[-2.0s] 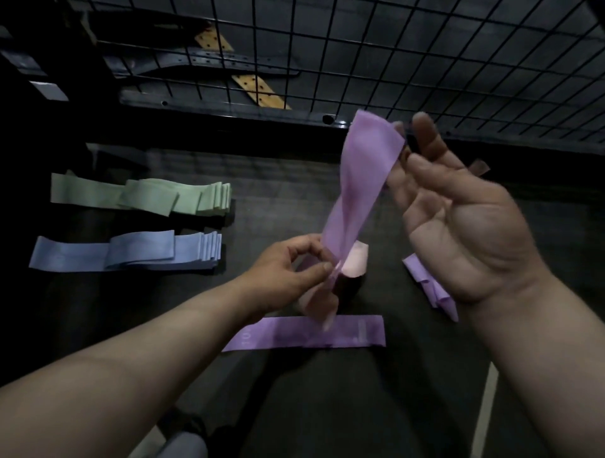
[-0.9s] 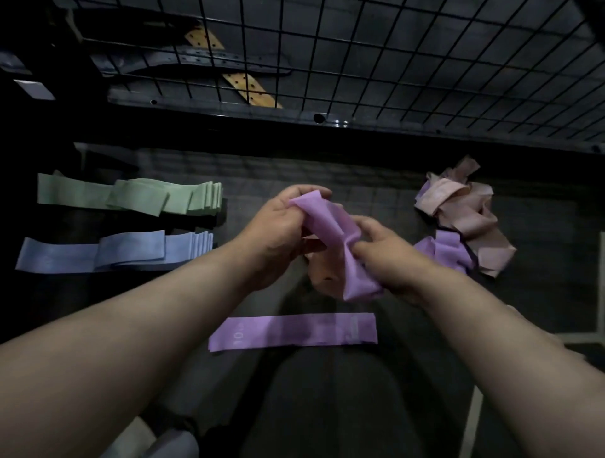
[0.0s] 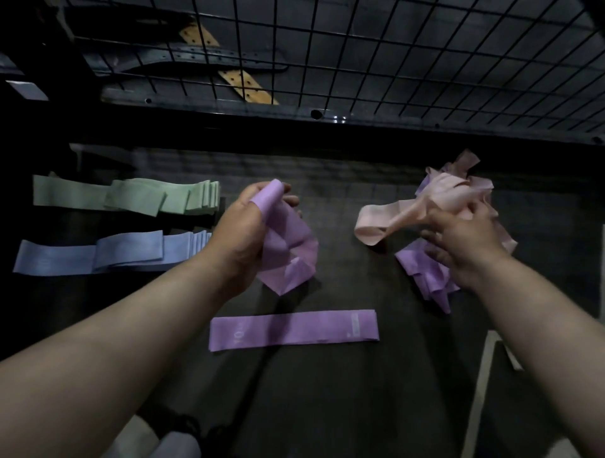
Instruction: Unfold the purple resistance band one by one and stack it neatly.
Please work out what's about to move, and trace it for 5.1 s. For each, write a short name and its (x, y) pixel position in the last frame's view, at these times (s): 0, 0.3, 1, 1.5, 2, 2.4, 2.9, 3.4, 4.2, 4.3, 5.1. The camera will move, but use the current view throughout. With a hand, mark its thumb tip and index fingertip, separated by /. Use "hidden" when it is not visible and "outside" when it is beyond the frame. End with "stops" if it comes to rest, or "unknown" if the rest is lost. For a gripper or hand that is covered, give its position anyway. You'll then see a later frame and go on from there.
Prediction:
purple resistance band: (284, 241) (302, 236) (316, 268) (324, 274) (304, 283) (301, 283) (304, 267) (313, 234) (316, 263) (314, 272) (334, 240)
pink resistance band: (397, 215) (392, 226) stops
left hand: (284, 185)/(288, 190) (297, 212)/(325, 207) (265, 267)/(291, 236) (260, 282)/(269, 264) (259, 284)/(274, 271) (258, 283)/(274, 268) (306, 286)/(310, 233) (293, 267)/(296, 277) (239, 270)/(237, 269) (248, 262)/(248, 262) (292, 299)/(289, 292)
right hand: (425, 210)/(445, 202) (316, 279)/(313, 241) (381, 264)/(369, 253) (382, 274)/(388, 251) (336, 287)/(337, 271) (345, 284)/(344, 271) (334, 241)/(325, 232) (362, 165)/(358, 174) (397, 241)/(393, 242) (386, 249)/(386, 246) (376, 174)/(376, 172)

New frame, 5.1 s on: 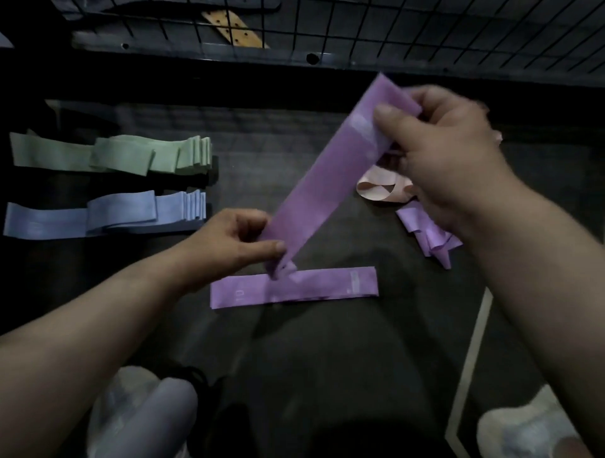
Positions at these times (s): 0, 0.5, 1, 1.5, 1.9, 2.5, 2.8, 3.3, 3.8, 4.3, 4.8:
purple resistance band: (331, 175) (295, 279) (293, 286) (296, 287) (298, 287) (295, 288) (292, 287) (298, 288) stops
purple resistance band: (430, 234) (430, 234) (430, 234) (430, 234) (430, 234) (430, 234) (430, 234) (457, 196) (444, 178) (299, 141) (273, 190)
left hand: (289, 253)/(287, 246) (233, 279)/(224, 285) (233, 283)/(228, 275) (227, 337)/(229, 281) (237, 310)/(233, 278) (217, 288)/(211, 288) (220, 289)/(212, 287) (229, 250)/(220, 235) (318, 219)/(323, 204) (328, 195)/(330, 173) (289, 184)/(317, 192)
right hand: (378, 111)/(378, 109) (371, 264)/(371, 265) (372, 277)/(374, 275) (359, 304)/(353, 254) (360, 293)/(362, 261) (372, 284)/(379, 287) (375, 278)/(383, 281) (442, 221)/(450, 216) (449, 132)/(454, 127) (335, 189)/(322, 133) (316, 193)/(314, 189)

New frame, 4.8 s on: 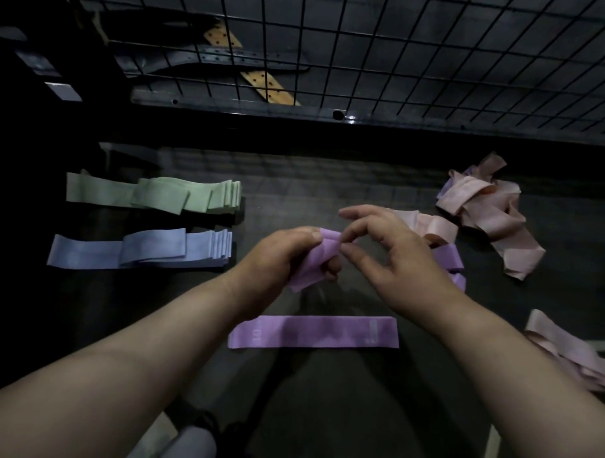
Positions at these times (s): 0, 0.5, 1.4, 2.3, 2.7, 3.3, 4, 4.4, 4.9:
purple resistance band: (316, 260) (332, 244) (369, 196) (324, 269) (344, 223) (367, 216) (331, 265) (319, 266) (331, 250)
left hand: (317, 236)/(343, 244) (303, 244)/(309, 200) (307, 280)/(303, 272) (311, 245)/(335, 241) (319, 278)/(328, 233) (301, 297)/(309, 280) (309, 277)/(318, 271) (303, 277)/(316, 266) (319, 269)/(327, 218)
right hand: (343, 246)/(341, 243) (354, 203)/(345, 192) (461, 147)/(455, 121) (328, 257)/(326, 244) (356, 205)/(342, 196) (419, 164)/(390, 159) (353, 249)/(357, 240) (320, 262)/(325, 241) (329, 236)/(328, 225)

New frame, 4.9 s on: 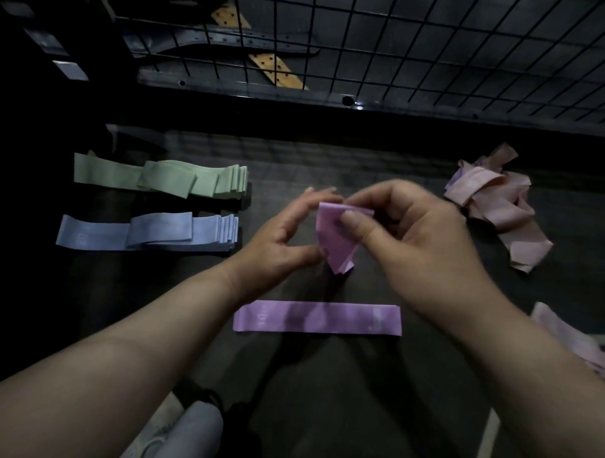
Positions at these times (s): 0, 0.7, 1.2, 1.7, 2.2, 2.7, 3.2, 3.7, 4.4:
purple resistance band: (340, 234) (342, 278) (319, 319) (325, 322) (325, 320) (322, 318) (322, 320) (328, 319) (328, 319)
left hand: (328, 253)/(337, 203) (267, 292)/(263, 285) (246, 306)/(240, 288) (254, 314)/(249, 293) (254, 340)/(256, 304) (239, 313)/(221, 296) (241, 313)/(237, 311) (241, 303)/(234, 308) (256, 289)/(248, 272)
right hand: (340, 219)/(339, 207) (417, 246)/(413, 242) (399, 321)/(397, 319) (397, 320)/(403, 314) (393, 325)/(381, 293) (400, 319)/(408, 324) (398, 323)/(404, 327) (429, 293)/(433, 287) (465, 252)/(465, 252)

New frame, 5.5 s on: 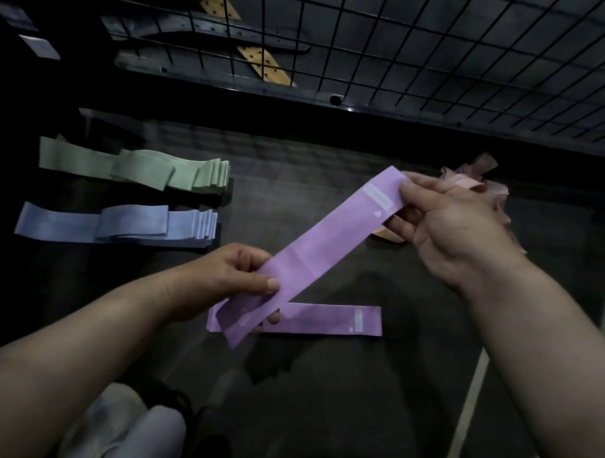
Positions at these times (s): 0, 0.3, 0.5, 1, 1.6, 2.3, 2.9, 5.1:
purple resistance band: (317, 250) (303, 279) (299, 298) (302, 320) (301, 322) (302, 320) (298, 320) (367, 310)
left hand: (279, 288)/(282, 293) (236, 299)/(224, 300) (223, 281)/(218, 281) (225, 305)/(223, 311) (234, 332)/(229, 291) (236, 336)/(238, 299) (211, 309)/(197, 296) (257, 322)/(273, 312)
right hand: (400, 183)/(393, 176) (393, 254)/(387, 246) (382, 295)/(379, 289) (380, 324)/(382, 320) (366, 333)/(382, 296) (363, 332)/(363, 295) (375, 312)/(387, 316) (448, 254)/(465, 231)

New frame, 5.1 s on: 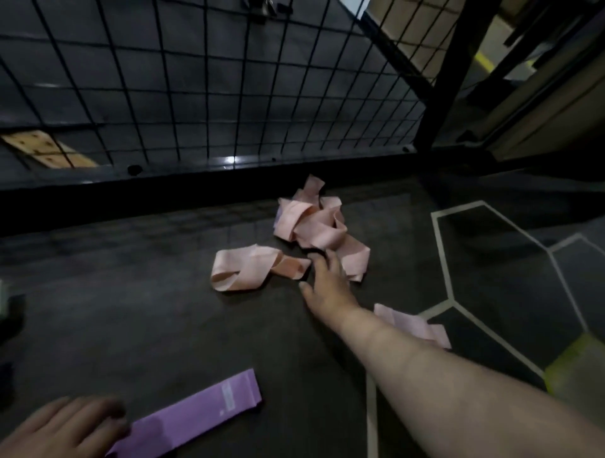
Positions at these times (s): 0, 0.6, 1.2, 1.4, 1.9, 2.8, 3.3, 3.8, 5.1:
purple resistance band: (280, 212) (280, 212) (280, 212) (284, 220) (284, 202) (216, 277) (198, 313) (192, 312) (171, 319)
tangled bunch of pink bands: (320, 227) (316, 232) (324, 235) (329, 234) (316, 246) stops
left hand: outside/(125, 441) (252, 302)/(250, 264) (275, 303)/(268, 272) (274, 298)/(268, 271) (262, 251)/(235, 227) (197, 318)/(190, 312) (133, 338)/(137, 340) (128, 330)/(131, 327) (163, 333)/(189, 281)
right hand: (300, 282)/(310, 254) (287, 257)/(289, 243) (277, 256)/(279, 250) (289, 236)/(296, 230) (280, 181)/(278, 178) (274, 232)/(264, 222) (240, 303)/(230, 277) (207, 322)/(224, 294) (184, 312)/(184, 313)

